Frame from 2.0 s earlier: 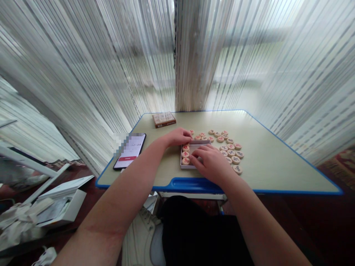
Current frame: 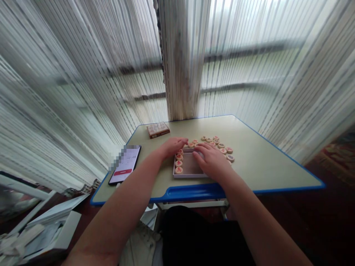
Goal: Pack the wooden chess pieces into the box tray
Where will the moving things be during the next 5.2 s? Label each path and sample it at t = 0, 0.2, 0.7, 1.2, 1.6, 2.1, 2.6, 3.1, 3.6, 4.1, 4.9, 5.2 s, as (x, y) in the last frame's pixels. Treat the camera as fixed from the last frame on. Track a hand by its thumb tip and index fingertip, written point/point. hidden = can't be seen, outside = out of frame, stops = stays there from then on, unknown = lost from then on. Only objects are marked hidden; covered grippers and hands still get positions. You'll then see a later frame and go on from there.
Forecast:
shallow white box tray: (190, 164) (190, 164) (190, 164) (190, 164) (190, 164) (190, 164) (190, 164) (190, 164) (190, 164) (190, 164) (189, 173) (189, 174)
round wooden chess piece with red character: (191, 145) hidden hidden hidden (178, 140) (196, 144) (198, 147) (196, 147) (194, 149) (194, 158) (190, 163) (190, 164)
left hand: (188, 139)/(187, 146) (192, 141)/(191, 147) (187, 142)/(184, 147) (182, 145)/(181, 145) (183, 144)/(181, 143) (195, 146)/(194, 142) (196, 149)/(197, 145) (197, 153)/(197, 146) (196, 145)/(196, 145) (189, 146)/(186, 150) (189, 154)/(189, 155) (188, 155)/(188, 156)
right hand: (194, 153)/(193, 149) (195, 155)/(194, 154) (197, 157)/(194, 156) (197, 157)/(194, 156) (197, 157)/(193, 156) (199, 150)/(196, 140) (198, 148)/(196, 147) (198, 150)/(195, 147) (195, 152)/(194, 148) (195, 160)/(194, 158) (194, 164)/(190, 160) (192, 163)/(192, 163)

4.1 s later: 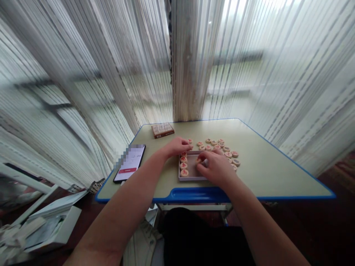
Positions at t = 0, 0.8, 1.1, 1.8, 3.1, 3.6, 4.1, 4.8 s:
shallow white box tray: (195, 166) (195, 175) stops
round wooden chess piece with red character: (199, 160) (194, 165) (194, 166) (192, 165) (189, 163) (189, 163) (189, 164) (198, 160)
left hand: (194, 147)/(191, 151) (194, 156)/(194, 157) stops
right hand: (200, 162)/(199, 160) (199, 166)/(195, 162) (197, 166)/(196, 165) (197, 164)/(195, 166) (195, 167)/(190, 165) (194, 165)/(190, 167) (194, 166)/(190, 167) (226, 153)/(222, 153)

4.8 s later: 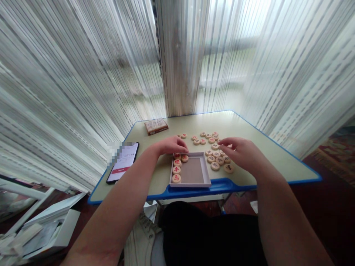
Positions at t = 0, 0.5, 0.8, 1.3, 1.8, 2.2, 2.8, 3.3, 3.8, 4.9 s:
shallow white box tray: (190, 170) (196, 164) stops
round wooden chess piece with red character: hidden hidden hidden hidden hidden hidden hidden (216, 142) (213, 142) (199, 160)
left hand: (188, 153)/(187, 154) (191, 150)/(189, 152) (192, 148)/(189, 150) (194, 144)/(193, 145) (193, 140)/(195, 139) (187, 136)/(188, 140) (190, 144)/(189, 148) (190, 145)/(189, 148) (193, 146)/(194, 148) (189, 150)/(193, 150)
right hand: (220, 145)/(217, 146) (239, 142)/(231, 141) (229, 145)/(225, 144) (228, 143)/(221, 143) (223, 144)/(219, 146) (221, 145)/(217, 147) (218, 146)/(217, 143) (218, 143)/(213, 139) (215, 143)/(209, 141) (201, 161)/(199, 159)

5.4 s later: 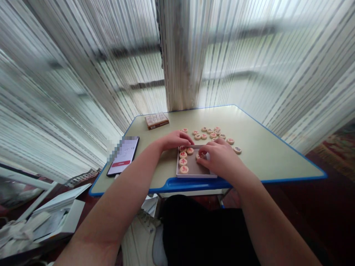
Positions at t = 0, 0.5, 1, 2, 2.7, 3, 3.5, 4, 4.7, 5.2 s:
round wooden chess piece with red character: (199, 156) (198, 159) (197, 160) (198, 159) (199, 159) (197, 161) (193, 159) (194, 151) (190, 151) (190, 151)
right hand: (199, 157)/(201, 156) (198, 159)/(200, 157) (194, 161)/(201, 159) (197, 161)/(199, 158) (201, 162)/(198, 157) (196, 162)/(198, 159) (195, 163)/(195, 157) (193, 154)/(194, 150) (190, 153)/(191, 151) (189, 153)/(191, 151)

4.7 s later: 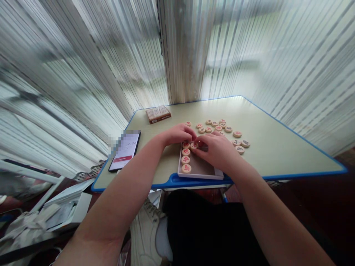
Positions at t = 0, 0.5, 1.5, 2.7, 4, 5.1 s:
round wooden chess piece with red character: hidden hidden hidden (206, 120) (194, 155) (193, 153)
left hand: (190, 141)/(197, 142) (190, 141)/(197, 142) (188, 134)/(195, 134) (181, 128)/(183, 130) (185, 132)/(188, 134) (186, 133)/(189, 135)
right hand: (194, 148)/(195, 145) (193, 147)/(196, 145) (204, 134)/(199, 132) (205, 119)/(204, 119) (198, 157)/(197, 157) (198, 156)/(193, 156)

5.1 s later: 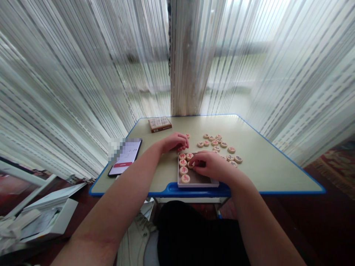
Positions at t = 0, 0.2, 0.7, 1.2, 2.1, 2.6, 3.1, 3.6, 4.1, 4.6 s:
left hand: (185, 145)/(188, 147) (186, 146)/(188, 147) (186, 146)/(189, 148) (186, 146)/(189, 148) (193, 153)/(191, 154) (194, 153)/(192, 154) (196, 150)/(193, 153) (195, 150)/(193, 152) (196, 150)/(193, 151) (188, 139)/(191, 134)
right hand: (195, 167)/(190, 167) (195, 166)/(190, 168) (192, 166)/(190, 167) (199, 158)/(196, 158) (241, 154)/(236, 150) (239, 161)/(231, 157) (226, 169)/(220, 158) (235, 180)/(225, 158) (223, 165)/(218, 152) (230, 148)/(226, 146)

